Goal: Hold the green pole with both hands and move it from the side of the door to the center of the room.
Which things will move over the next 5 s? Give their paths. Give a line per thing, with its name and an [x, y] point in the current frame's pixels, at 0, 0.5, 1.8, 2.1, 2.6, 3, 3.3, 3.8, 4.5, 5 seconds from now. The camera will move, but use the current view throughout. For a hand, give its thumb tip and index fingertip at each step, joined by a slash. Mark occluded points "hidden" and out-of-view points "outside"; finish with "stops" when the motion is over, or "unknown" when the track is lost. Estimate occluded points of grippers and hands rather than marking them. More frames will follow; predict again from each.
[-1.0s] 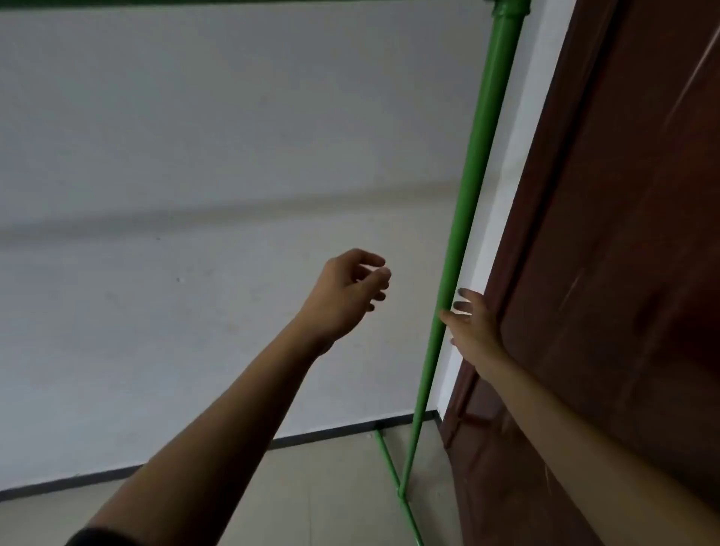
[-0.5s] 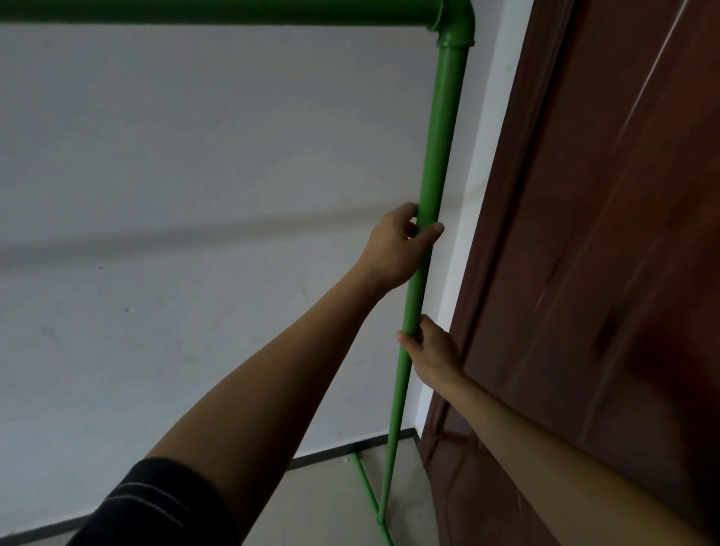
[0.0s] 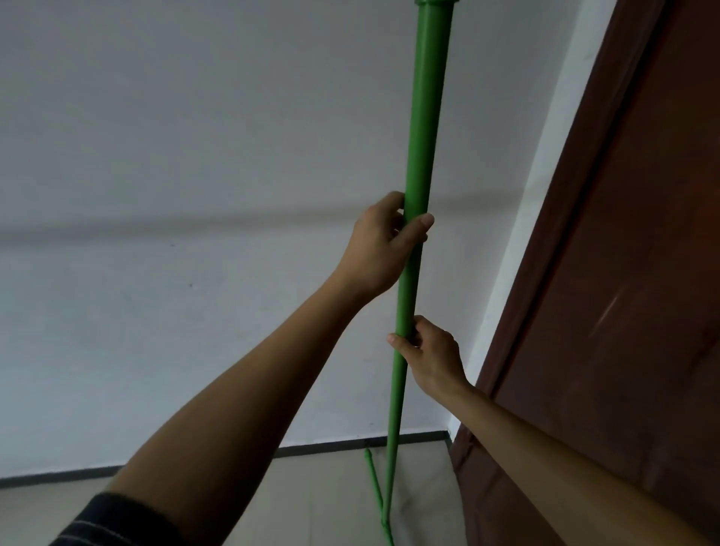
green pipe clothes rack: [407, 293] [255, 313] outside outside outside outside outside outside outside outside
left hand: [428, 214]/[420, 218] [228, 233]/[226, 233] outside outside outside outside unknown
right hand: [389, 333]/[398, 335] [242, 365]/[258, 358] outside outside outside outside outside outside outside outside

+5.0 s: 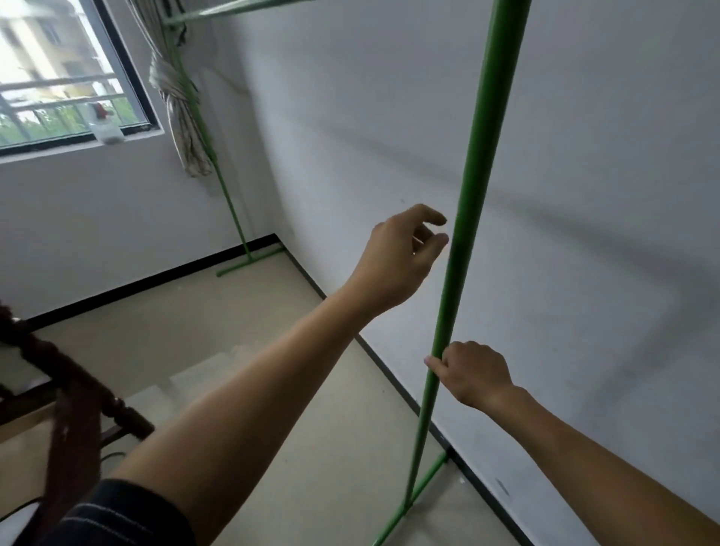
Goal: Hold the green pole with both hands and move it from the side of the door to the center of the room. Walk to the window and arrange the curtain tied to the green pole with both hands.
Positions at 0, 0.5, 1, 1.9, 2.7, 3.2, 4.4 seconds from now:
green pipe clothes rack: [451, 293] [228, 166] [228, 166] [228, 166] [228, 166] [228, 166] [243, 117]
knotted silver patterned curtain: [168, 79] [168, 79] [168, 79] [168, 79] [168, 79] [168, 79] [140, 71]
left hand: [444, 234]/[443, 219] [103, 420]/[113, 407] outside [57, 269]/[60, 268] [111, 177]/[114, 174] [144, 102]/[142, 99] [136, 77]/[126, 63]
right hand: [423, 353]/[448, 379] [251, 442]/[259, 452] [195, 411]/[195, 415] [154, 245]/[153, 246] [173, 172]/[171, 171] [180, 144]/[179, 143] [184, 92]/[188, 95]

